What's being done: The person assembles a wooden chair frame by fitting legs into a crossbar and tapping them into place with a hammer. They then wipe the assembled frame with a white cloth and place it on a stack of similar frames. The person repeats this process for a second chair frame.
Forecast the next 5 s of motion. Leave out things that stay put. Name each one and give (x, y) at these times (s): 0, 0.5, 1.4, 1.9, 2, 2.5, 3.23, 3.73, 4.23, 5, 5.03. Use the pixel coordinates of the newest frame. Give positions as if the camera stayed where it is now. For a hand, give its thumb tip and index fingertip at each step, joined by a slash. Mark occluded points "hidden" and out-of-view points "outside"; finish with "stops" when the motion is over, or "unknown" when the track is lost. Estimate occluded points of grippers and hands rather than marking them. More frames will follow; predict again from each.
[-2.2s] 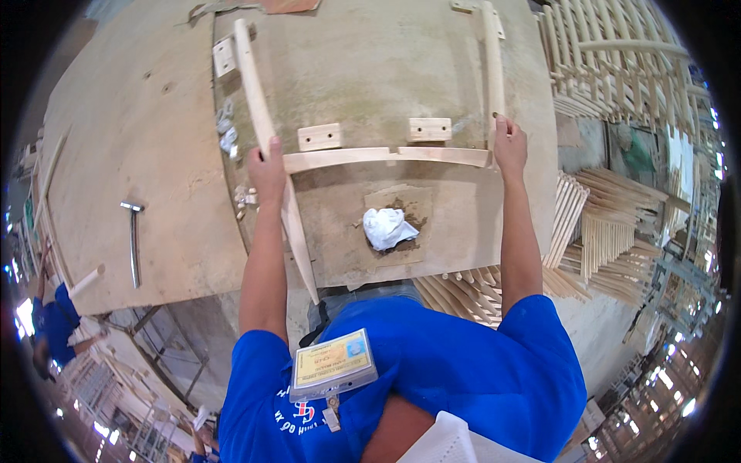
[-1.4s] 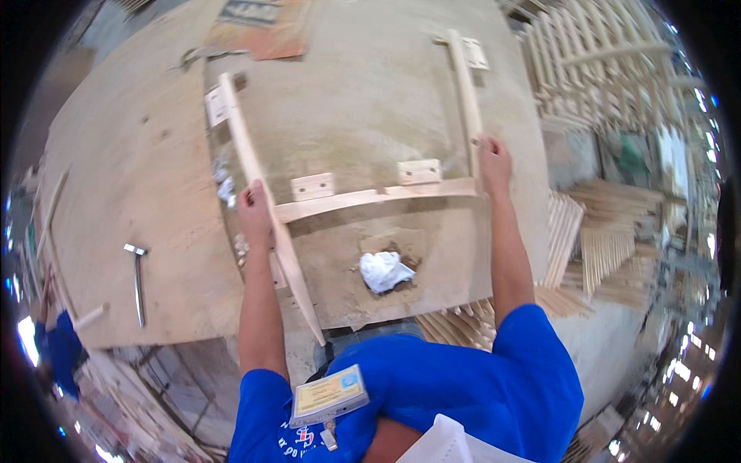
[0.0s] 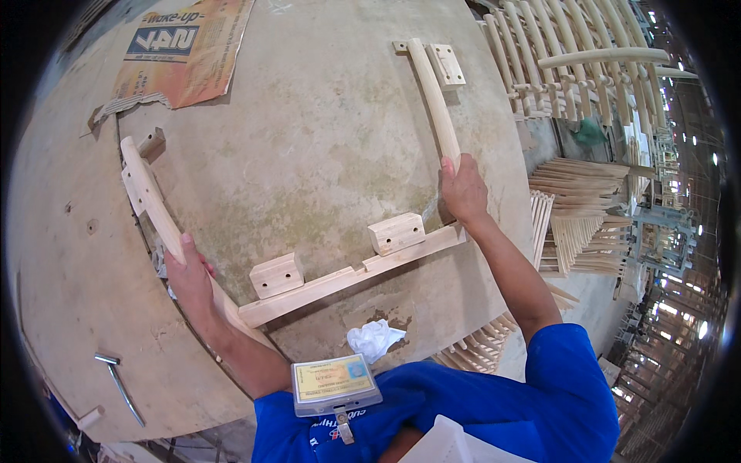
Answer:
wooden chair side frame: (359, 273) (355, 257) (348, 256) (360, 260) (362, 262) (365, 272) (358, 266) (352, 260) (364, 263) (476, 436) (478, 415)
left hand: (185, 232)/(189, 245) (187, 220)/(183, 227) (219, 290)/(206, 280) (195, 228)/(201, 237) (198, 224)/(201, 235) (191, 234)/(196, 249) (215, 274)/(178, 265) (241, 305)/(203, 291) (291, 395)/(272, 385) unknown
right hand: (446, 159)/(460, 163) (443, 152)/(460, 146) (444, 164)/(454, 134) (447, 141)/(460, 116) (448, 139)/(462, 116) (448, 141)/(463, 116) (442, 167)/(463, 137) (433, 189)/(452, 154) (484, 197)/(498, 176) (674, 220)/(616, 201) (674, 207)/(615, 202)

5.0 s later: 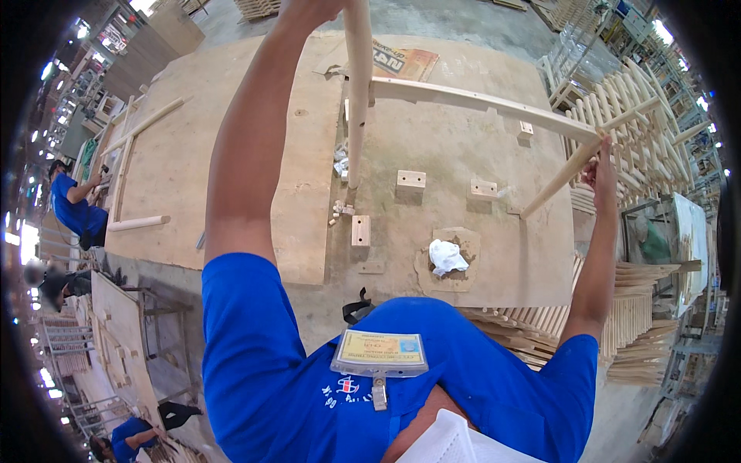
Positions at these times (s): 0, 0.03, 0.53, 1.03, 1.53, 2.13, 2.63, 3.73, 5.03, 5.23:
wooden chair side frame: (486, 102) (487, 100) (479, 94) (496, 98) (497, 131) (467, 315) (478, 327) (493, 298) (496, 114) (524, 130)
white cloth: (447, 257) (447, 257) (439, 257) (394, 90) (375, 183) (353, 272) (354, 262) (360, 221) (341, 148) (434, 212)
left hand: outside outside outside outside outside (325, 379)/(320, 376) (338, 392)/(331, 387) (313, 231)/(301, 230) (369, 60)/(387, 56) (383, 67)/(390, 65)
right hand: (606, 138)/(585, 155) (604, 132)/(584, 155) (452, 256)/(459, 240) (377, 106)/(390, 82) (369, 178)/(376, 165) (355, 273)/(362, 263) (352, 270)/(361, 262) (376, 228)/(379, 206) (342, 152)/(347, 139) (443, 190)/(442, 189)

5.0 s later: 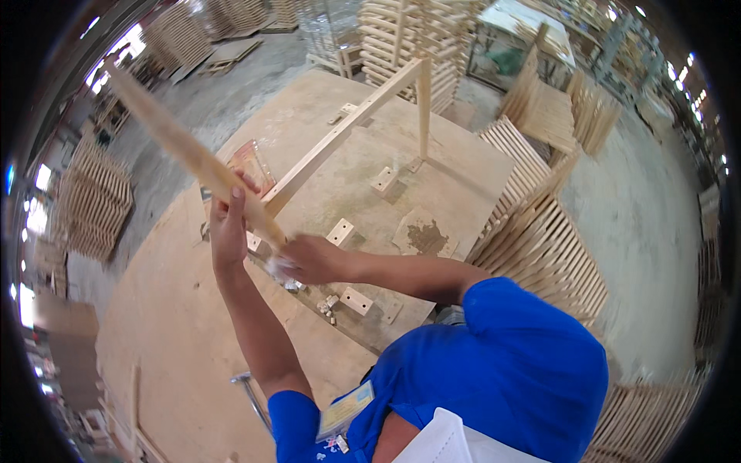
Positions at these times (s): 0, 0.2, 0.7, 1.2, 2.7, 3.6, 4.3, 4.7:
wooden chair side frame: (347, 125) (371, 115) (358, 127) (371, 140) (392, 206) stops
white cloth: (281, 269) (381, 231) (441, 92) (455, 82) (367, 229) (345, 218) (351, 204) (356, 210)
left hand: (234, 188)/(239, 172) (248, 183)/(248, 176) (234, 190)/(232, 193) (245, 218)/(241, 219) (321, 240)/(332, 223) (306, 243)/(317, 223) (331, 222)/(352, 199) (324, 223)/(335, 200)
right hand: (286, 270)/(278, 258) (370, 211)/(368, 212) (441, 98)/(441, 80) (462, 83)/(462, 73) (374, 211)/(364, 206) (347, 226)/(345, 221) (344, 202)/(345, 201) (355, 209)/(357, 214)

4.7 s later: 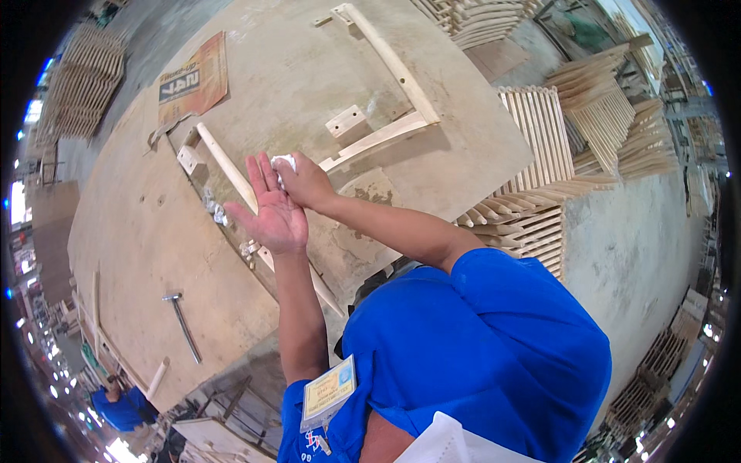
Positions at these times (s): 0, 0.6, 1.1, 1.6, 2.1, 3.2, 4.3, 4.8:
wooden chair side frame: (338, 159) (328, 168) (322, 176) (321, 219) (320, 215) (402, 192) (460, 452) outside
white cloth: (282, 166) (342, 227) (342, 227) (336, 226) (403, 226) (398, 215) (381, 240) (381, 240)
left hand: (220, 206)/(251, 159) (287, 246)/(261, 246) (258, 254)/(251, 252) (232, 292)/(223, 272) (180, 296)/(185, 269) (232, 325)/(202, 293) (392, 421)/(406, 391) (487, 441)/(486, 434)
right hand: (272, 174)/(282, 172) (423, 104)/(425, 105) (429, 118)/(420, 123) (333, 238)/(348, 212) (406, 222)/(409, 212) (399, 210)/(397, 202) outside outside

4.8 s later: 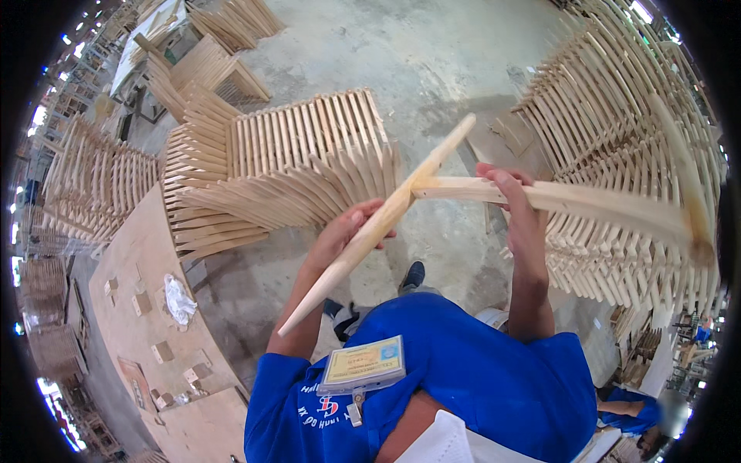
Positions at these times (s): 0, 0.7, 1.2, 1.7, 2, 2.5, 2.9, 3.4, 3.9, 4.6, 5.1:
wooden chair side frame: (544, 196) (428, 106) (398, 101) (389, 105) (388, 108) (387, 121) (387, 121) hidden hidden hidden hidden
white cloth: (178, 300) (178, 300) (178, 300) (178, 300) (178, 300) (178, 300) (178, 300) (178, 300) (178, 300) (164, 288) (178, 295)
left hand: (357, 208)/(382, 203) (375, 187)/(395, 182) (419, 160)/(408, 171) (411, 158)/(408, 173) (414, 152)/(409, 167) (429, 218)/(415, 226) (386, 366)/(382, 374) (385, 420)/(389, 419) (354, 446)/(356, 446) (305, 425)/(310, 425) (298, 454)/(306, 450)
right hand: (500, 174)/(488, 173) (416, 133)/(420, 137) (390, 135)/(394, 137) (387, 138)/(390, 142) (390, 140)/(394, 141) (447, 168)/(455, 164) (345, 243)/(348, 235) (292, 393)/(293, 386) (188, 335)/(188, 323) (162, 299)/(154, 290) (217, 398)/(217, 393)

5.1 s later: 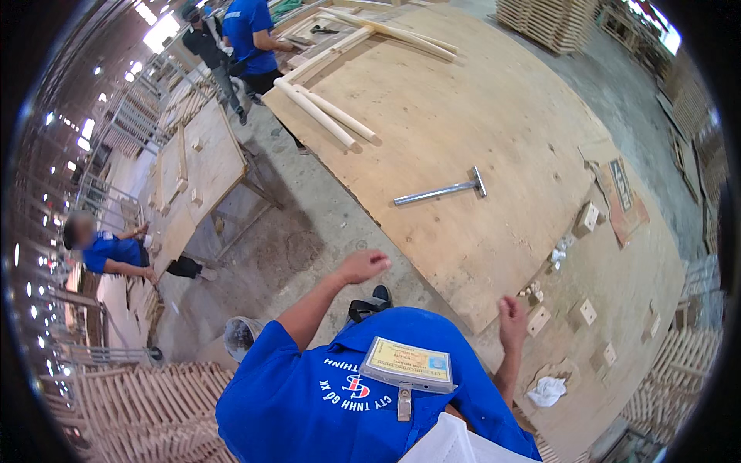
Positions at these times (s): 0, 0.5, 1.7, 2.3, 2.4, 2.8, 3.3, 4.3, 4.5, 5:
white cloth: (546, 391) (546, 391) (546, 391) (555, 382) (560, 346) (508, 210) (489, 252) (510, 220) (511, 207) (504, 220)
wooden chair side frame: (328, 53) (319, 44) (509, 130) (522, 171) (522, 173) (515, 170) (516, 171) (520, 169) (528, 165) (518, 171)
left hand: (390, 262)/(385, 257) (293, 92)/(301, 103) (333, 62)/(338, 62) (484, 55)/(469, 64) (493, 60)/(479, 63) (482, 58)/(465, 43) (477, 64)/(456, 46) (460, 61)/(446, 50) (462, 60)/(449, 48) (465, 62)/(451, 64)
right hand: (504, 302)/(507, 298) (486, 258)/(491, 258) (518, 278)/(501, 277) (563, 373)/(569, 379) (560, 344)/(565, 345) (508, 213)/(511, 210) (499, 242)/(501, 233) (514, 222)/(516, 215) (514, 208)/(515, 201) (504, 223)/(504, 218)

